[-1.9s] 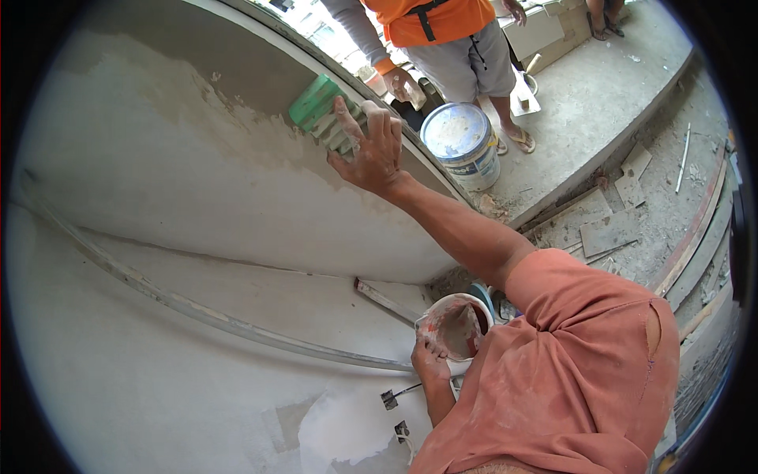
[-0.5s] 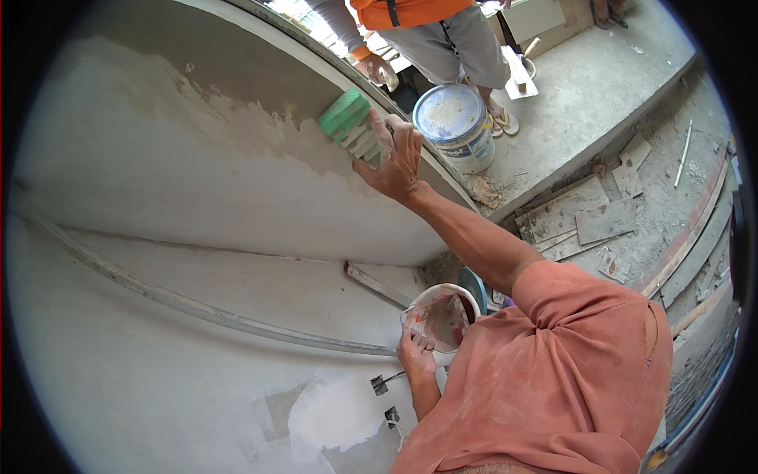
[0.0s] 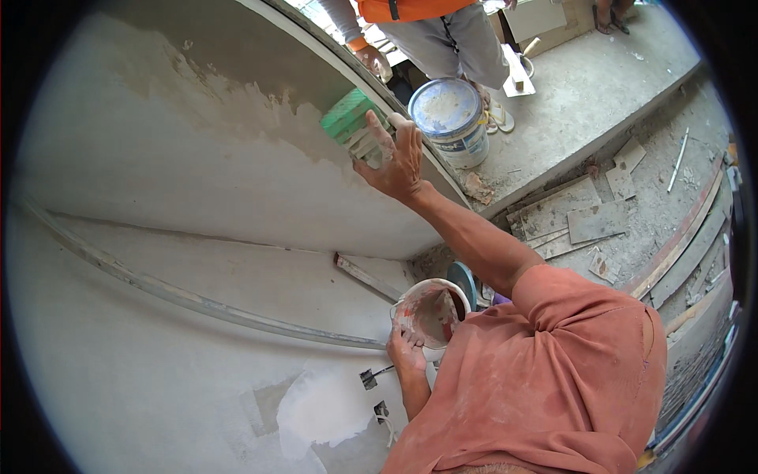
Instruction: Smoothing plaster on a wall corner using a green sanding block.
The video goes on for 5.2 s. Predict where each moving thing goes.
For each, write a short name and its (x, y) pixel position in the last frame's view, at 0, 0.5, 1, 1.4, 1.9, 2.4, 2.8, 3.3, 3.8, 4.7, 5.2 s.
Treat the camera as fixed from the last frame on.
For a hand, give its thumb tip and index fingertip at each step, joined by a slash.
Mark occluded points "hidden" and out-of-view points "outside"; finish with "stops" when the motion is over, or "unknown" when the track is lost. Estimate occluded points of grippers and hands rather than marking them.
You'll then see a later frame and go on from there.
green ridged sanding block: (358, 127) (349, 122) (373, 146) (379, 185) (341, 120) (348, 117) (351, 120) (360, 127) (364, 123) (358, 138) (326, 110)
right hand: (360, 164)/(367, 114) (352, 155)/(352, 105) (372, 174)/(375, 131) (396, 197)/(380, 172) (365, 130)/(334, 119) (327, 148)/(326, 126) (333, 145)/(352, 102) (361, 153)/(363, 112) (364, 151)/(370, 103) (362, 164)/(359, 122) (331, 137)/(341, 84)

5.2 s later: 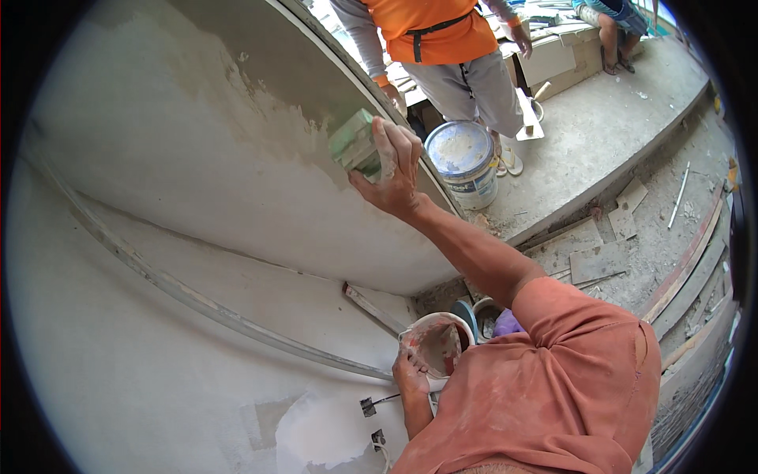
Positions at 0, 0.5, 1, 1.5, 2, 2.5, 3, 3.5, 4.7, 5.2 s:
green ridged sanding block: (356, 143) (389, 209) outside (391, 119) (355, 85) outside (346, 104) (329, 77) (337, 45) (394, 56)
small white plaster bucket with red marks: (437, 346) (445, 347) (480, 337) (484, 333) (474, 334) (472, 334) (462, 336) (451, 346) (457, 339) (463, 341)
left hand: (399, 342)/(408, 353) (405, 346)/(415, 353) (437, 343)/(450, 351) (445, 341)/(458, 349) (437, 342)/(449, 347) (437, 326)/(450, 335) (431, 328)/(442, 334) (421, 338)/(431, 344) (423, 340)/(432, 341) (429, 333)/(438, 333)
right hand: (357, 170)/(374, 121) (389, 226)/(394, 171) outside (387, 119)/(374, 86) (358, 90)/(349, 54) outside (374, 118)/(339, 117) (360, 95)/(320, 87) (338, 46)/(328, 19) (393, 58)/(391, 26)

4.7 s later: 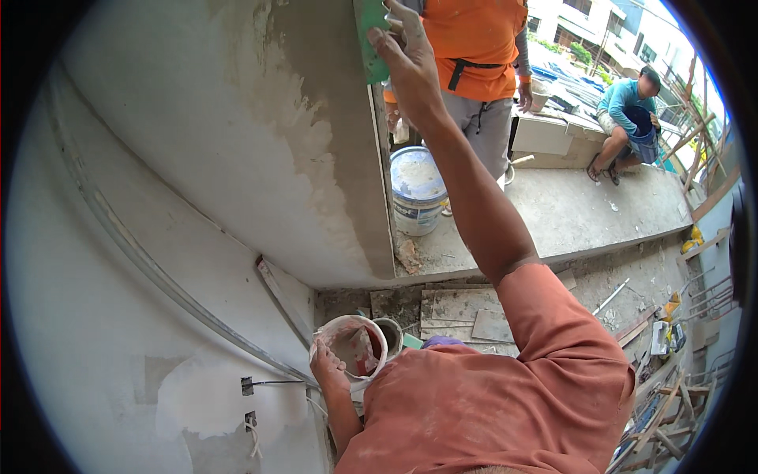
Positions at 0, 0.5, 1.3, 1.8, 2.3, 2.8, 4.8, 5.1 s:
green ridged sanding block: (375, 36) (418, 74) (436, 81) (361, 125) (355, 126) (346, 114) (404, 215) (387, 195)
left hand: (317, 339)/(325, 343) (325, 334)/(334, 338) (326, 331)/(334, 337) (324, 332)/(332, 340) (319, 336)/(328, 343) (309, 343)/(318, 352) (305, 348)/(314, 360) (300, 353)/(311, 364)
right hand: (375, 38)/(384, 7) (417, 76)/(433, 45) (421, 106)/(449, 62) (387, 141)/(352, 137) (386, 144)/(353, 138) (374, 150)/(343, 140) (397, 221)/(401, 194) (384, 216)/(388, 186)

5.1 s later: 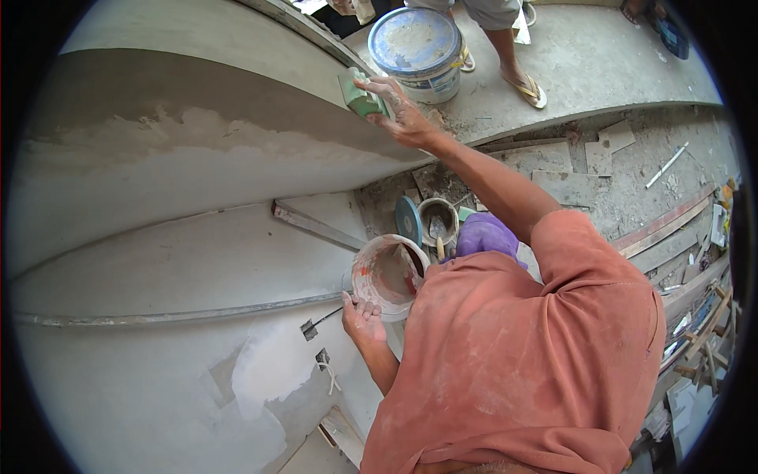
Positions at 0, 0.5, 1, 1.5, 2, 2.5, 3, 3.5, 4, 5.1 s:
green ridged sanding block: (364, 95) (372, 98) (355, 134) (367, 146) (365, 158) (343, 86) (343, 84) (431, 129) (378, 152) (399, 162)
small white plaster bucket with red marks: (390, 276) (395, 276) (392, 278) (378, 291) (376, 288) (385, 285) (383, 291) (394, 286) (400, 288) (400, 274)
left hand: (338, 293)/(352, 300) (342, 295)/(356, 302) (341, 295)/(354, 302) (335, 301)/(345, 311) (332, 301)/(341, 311) (343, 297)/(351, 310) (345, 300)/(352, 312) (349, 304)/(355, 316) (357, 305)/(362, 317) (366, 301)/(367, 314)
right hand: (372, 118)/(359, 83) (381, 122)/(370, 87) (365, 155)/(367, 122) (369, 159)/(370, 138) (367, 172)/(371, 147) (352, 111)/(350, 63) (361, 103)/(356, 64) (416, 143)/(437, 118) (372, 169)/(386, 151) (388, 163)/(417, 164)

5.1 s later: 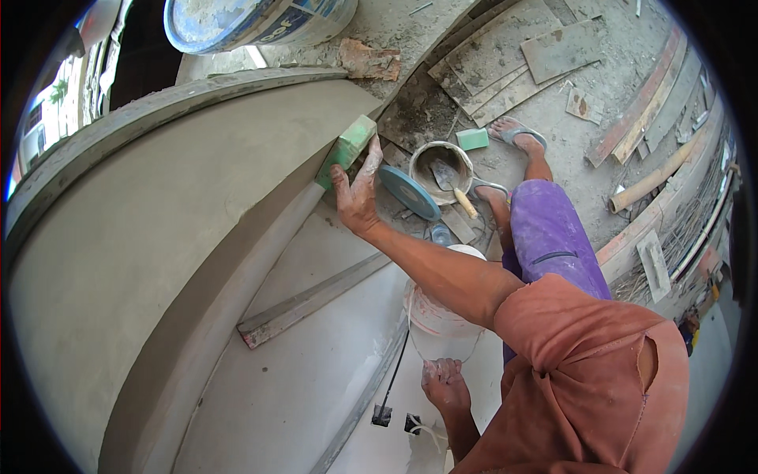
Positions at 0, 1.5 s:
green ridged sanding block: (347, 152) (363, 125)
small white plaster bucket with red marks: (447, 296) (467, 263)
left hand: (426, 360)/(436, 375) (454, 322)/(465, 337)
right hand: (331, 167)/(375, 132) (367, 126)/(354, 99)

